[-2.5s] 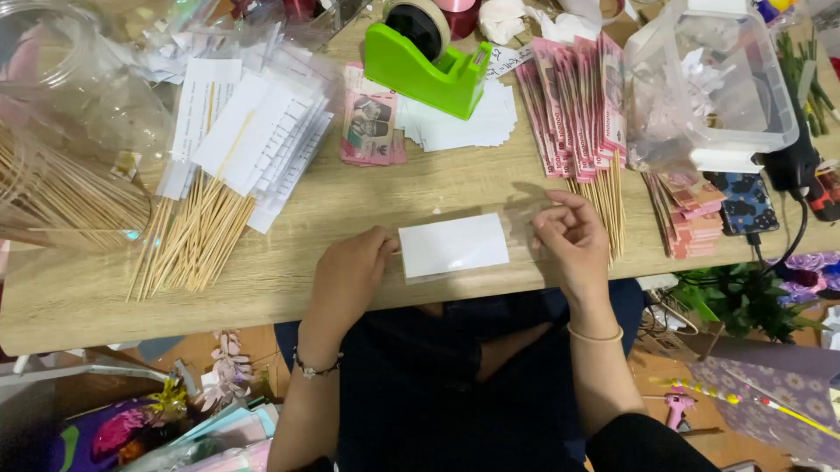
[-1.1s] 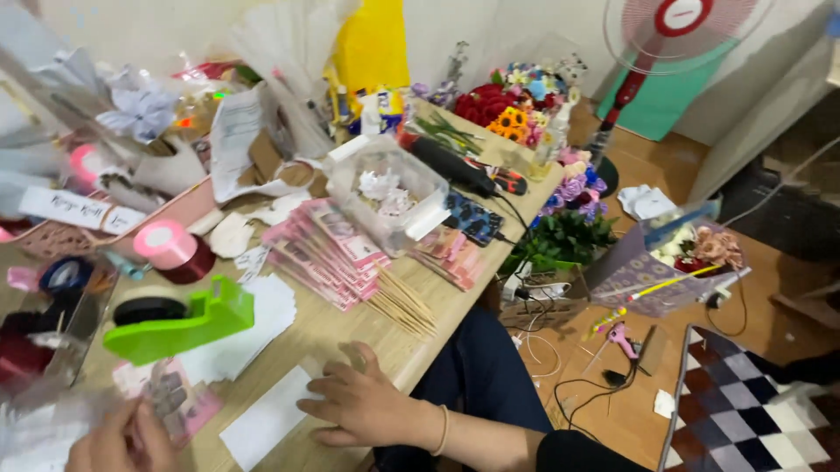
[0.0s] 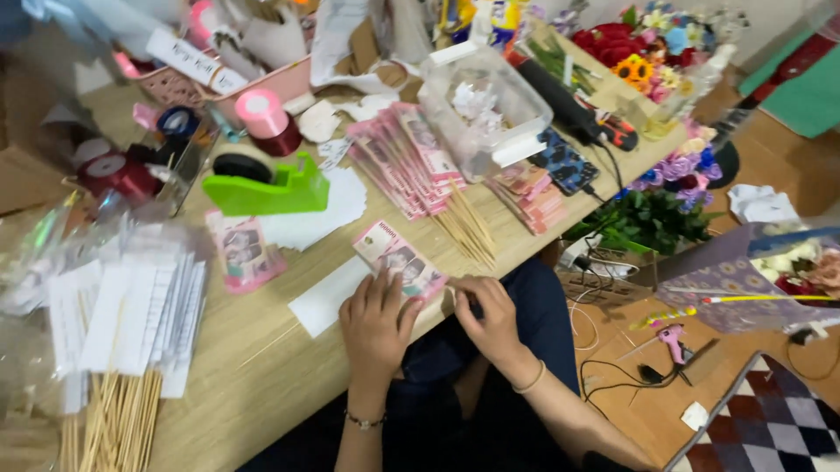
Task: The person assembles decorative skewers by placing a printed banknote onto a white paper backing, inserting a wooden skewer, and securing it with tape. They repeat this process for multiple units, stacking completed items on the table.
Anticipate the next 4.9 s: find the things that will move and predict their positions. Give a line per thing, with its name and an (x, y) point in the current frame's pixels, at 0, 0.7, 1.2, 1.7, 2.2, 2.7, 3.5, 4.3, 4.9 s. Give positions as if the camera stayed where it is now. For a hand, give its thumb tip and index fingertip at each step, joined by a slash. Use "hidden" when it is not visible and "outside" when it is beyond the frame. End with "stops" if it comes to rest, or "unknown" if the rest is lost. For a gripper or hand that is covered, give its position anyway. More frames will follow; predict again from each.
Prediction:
pink 100000 banknote: (400, 261) (428, 273) (481, 233) (459, 270) (456, 275) (457, 278) (469, 285) (444, 296) (423, 301)
clear plastic sleeve on a wooden skewer: (335, 294) (345, 308) (343, 307) (350, 309) (353, 310) (355, 317) (355, 314) (366, 315) (368, 317)
white paper backing slip: (331, 296) (343, 309) (339, 309) (346, 312) (350, 312) (351, 319) (349, 317) (352, 319) (354, 321)
left hand: (422, 301)/(401, 278) (385, 294)/(361, 265) (386, 297)/(361, 268) (407, 311)/(370, 271) (413, 318)/(373, 276) (414, 324)/(387, 275) (407, 333)/(387, 267) (418, 340)/(396, 274) (298, 333)/(290, 335)
right hand: (455, 291)/(451, 281) (465, 293)/(477, 273) (520, 258)/(522, 247) (506, 269)/(503, 260) (497, 272)/(490, 262) (496, 282)/(489, 277) (509, 281)/(502, 275) (482, 291)/(474, 282) (466, 289)/(465, 285)

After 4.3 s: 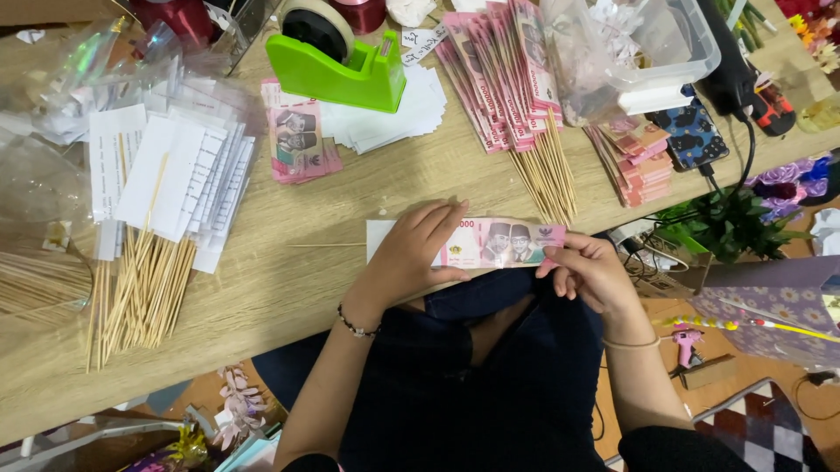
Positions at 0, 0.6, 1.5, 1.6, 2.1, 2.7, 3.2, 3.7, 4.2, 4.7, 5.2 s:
pink 100000 banknote: (503, 244) (477, 242) (474, 245) (473, 246) (472, 247) (474, 246) (473, 249) (471, 247) (472, 248) (474, 249) (499, 208)
clear plastic sleeve on a wooden skewer: (425, 244) (421, 245) (469, 245) (469, 245) (467, 246) (470, 244) (470, 247) (468, 245) (467, 247) (468, 248) (495, 206)
left hand: (470, 284)/(468, 208) (343, 241)/(334, 240) (392, 246)/(388, 246) (392, 248)/(389, 248) (392, 249)/(387, 250) (393, 248)/(389, 246) (392, 246)/(389, 245) (391, 248)/(388, 247) (390, 247)/(388, 247) (392, 250)/(389, 248) (380, 243)/(359, 210)
right hand: (548, 251)/(541, 239) (531, 244)/(530, 239) (530, 250)/(534, 243) (530, 249)/(534, 242) (526, 250)/(532, 245) (530, 246)/(533, 248) (523, 254)/(523, 250) (522, 252)/(523, 248) (523, 253)/(522, 250) (524, 256)/(522, 249) (551, 228)/(557, 224)

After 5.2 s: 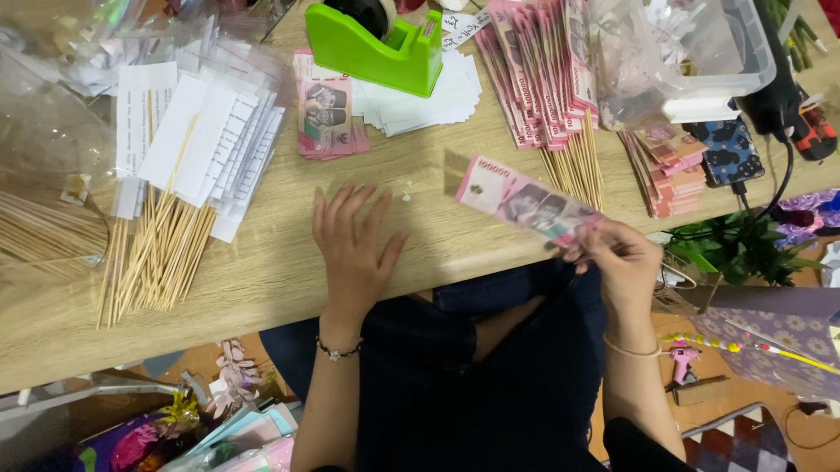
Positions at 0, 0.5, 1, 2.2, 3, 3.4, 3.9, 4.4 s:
pink 100000 banknote: (528, 206) (469, 206) (481, 214) (480, 218) (474, 212) stops
clear plastic sleeve on a wooden skewer: (524, 203) (466, 201) (476, 209) (478, 216) (473, 211) stops
white paper backing slip: hidden (463, 196) (475, 202) (478, 212) (475, 208) (482, 214) (491, 226) (583, 225)
left hand: (409, 229)/(391, 193) (433, 226)/(430, 195) (473, 237)/(454, 187) (449, 219)/(426, 178) (447, 217)/(422, 173) (448, 218)/(430, 181) (447, 219)/(431, 186) (456, 221)/(445, 183)
right hand: (579, 231)/(586, 228) (518, 225)/(509, 225) (523, 241)/(523, 237) (509, 260)/(504, 238) (501, 250)/(503, 235) (508, 253)/(512, 239) (523, 263)/(519, 252) (636, 229)/(650, 223)

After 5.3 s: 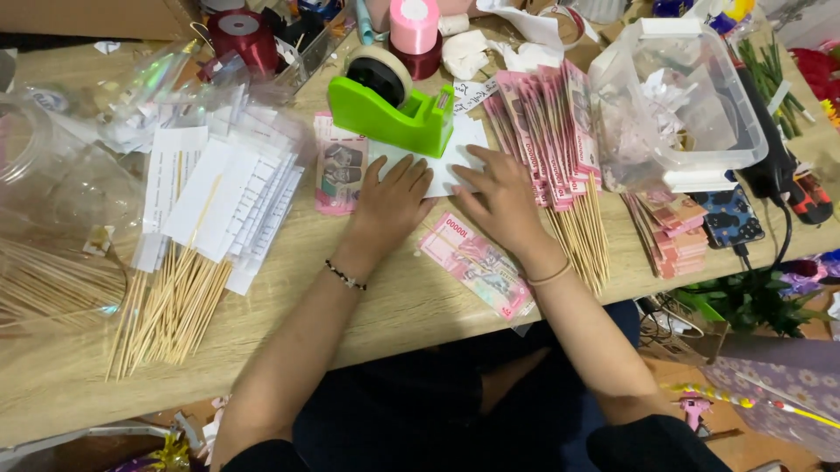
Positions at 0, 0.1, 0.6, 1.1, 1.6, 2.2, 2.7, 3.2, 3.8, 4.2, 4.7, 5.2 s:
pink 100000 banknote: (475, 265) (475, 265) (475, 265) (475, 265) (472, 255) (474, 253) (465, 253) (462, 251) (491, 249) (492, 250) (518, 253) (523, 234)
clear plastic sleeve on a wooden skewer: (475, 265) (475, 265) (475, 265) (475, 265) (472, 255) (474, 253) (465, 253) (462, 251) (491, 249) (492, 250) (518, 253) (523, 234)
left hand: (437, 198)/(430, 173) (442, 202)/(428, 172) (434, 205)/(416, 169) (437, 200)/(409, 154) (419, 228)/(413, 219) (418, 234)/(412, 229) (425, 249)/(427, 221) (401, 231)/(398, 225) (420, 227)/(416, 229) (421, 228)/(417, 228) (430, 230)/(434, 198) (432, 217)/(431, 182)
right hand: (453, 187)/(451, 169) (443, 201)/(446, 172) (445, 193)/(453, 161) (442, 202)/(450, 152) (538, 293)/(535, 280) (525, 311)/(529, 282) (514, 310)/(515, 278) (508, 316)/(510, 277) (560, 270)/(562, 257) (562, 272)/(563, 264) (574, 275)/(583, 269) (545, 292)/(539, 286)

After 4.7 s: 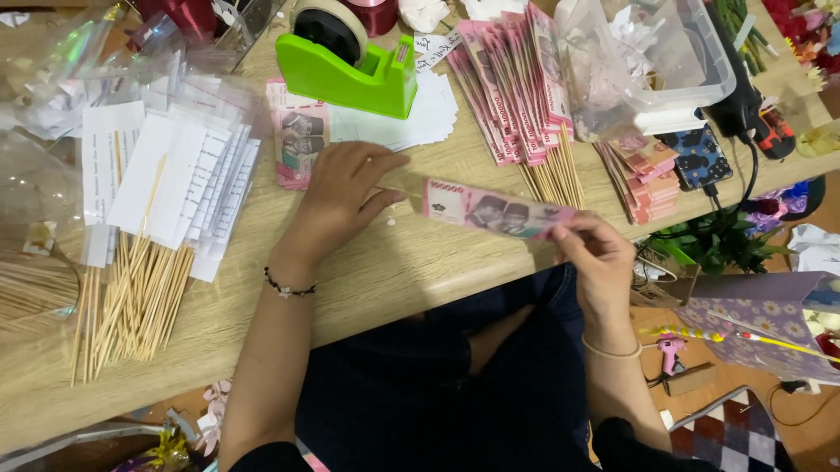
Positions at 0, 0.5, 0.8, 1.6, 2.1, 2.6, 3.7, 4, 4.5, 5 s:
pink 100000 banknote: (496, 212) (499, 191) (461, 191) (460, 188) (461, 189) (464, 191) (491, 196) stops
clear plastic sleeve on a wooden skewer: (496, 212) (499, 191) (461, 191) (460, 188) (461, 189) (464, 191) (491, 196) stops
thin adhesive liner strip: hidden hidden hidden hidden hidden hidden (536, 287) (547, 129) hidden hidden
left hand: (403, 195)/(403, 161) (402, 180)/(397, 142) (437, 218)/(433, 219) (429, 252)/(449, 209) (446, 247)/(452, 216) (451, 245)/(455, 217) (525, 292)/(533, 282) (554, 132)/(545, 127) (614, 59)/(623, 74) (577, 99)/(591, 90)
right hand: (553, 229)/(562, 222) (525, 248)/(518, 243) (473, 260)/(475, 236) (451, 259)/(451, 255) (454, 258)/(456, 258) (480, 283)/(485, 283) (545, 283)/(545, 282) (587, 260)/(590, 258) (623, 255)/(626, 253) (596, 265)/(602, 251)

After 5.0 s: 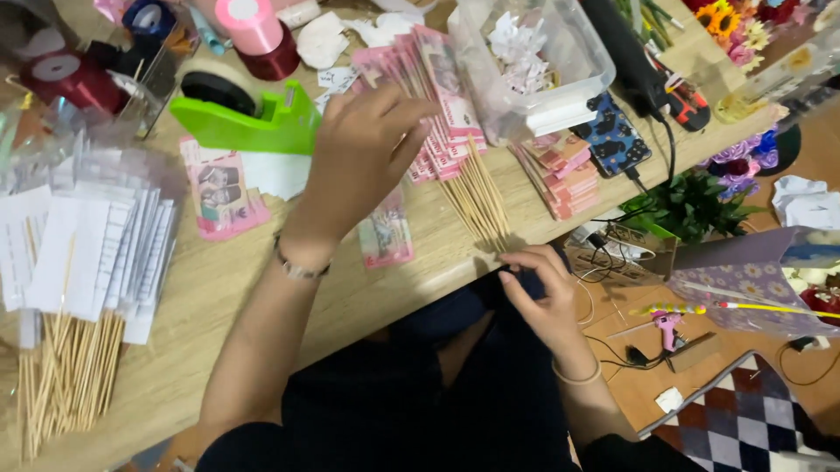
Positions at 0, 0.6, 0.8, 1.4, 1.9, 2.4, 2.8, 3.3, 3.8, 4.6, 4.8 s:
pink 100000 banknote: (385, 223) (374, 237) stops
clear plastic sleeve on a wooden skewer: (385, 223) (374, 237) stops
left hand: (425, 124)/(435, 114) (396, 333)/(386, 289) (399, 326)/(391, 289) (403, 314)/(389, 281) (412, 343)/(397, 297) (413, 346)/(396, 292) (411, 338)/(395, 293) (404, 316)/(387, 276) (395, 293)/(384, 263) (385, 286)/(376, 256) (380, 288)/(366, 258)
right hand: (501, 273)/(503, 259) (395, 338)/(384, 275) (413, 318)/(406, 269) (417, 295)/(415, 291) (421, 297)/(416, 294) (420, 298)/(417, 297) (419, 298)/(416, 298) (411, 287)/(418, 282) (410, 278)/(417, 276) (413, 278)/(422, 269) (411, 278)/(422, 255)

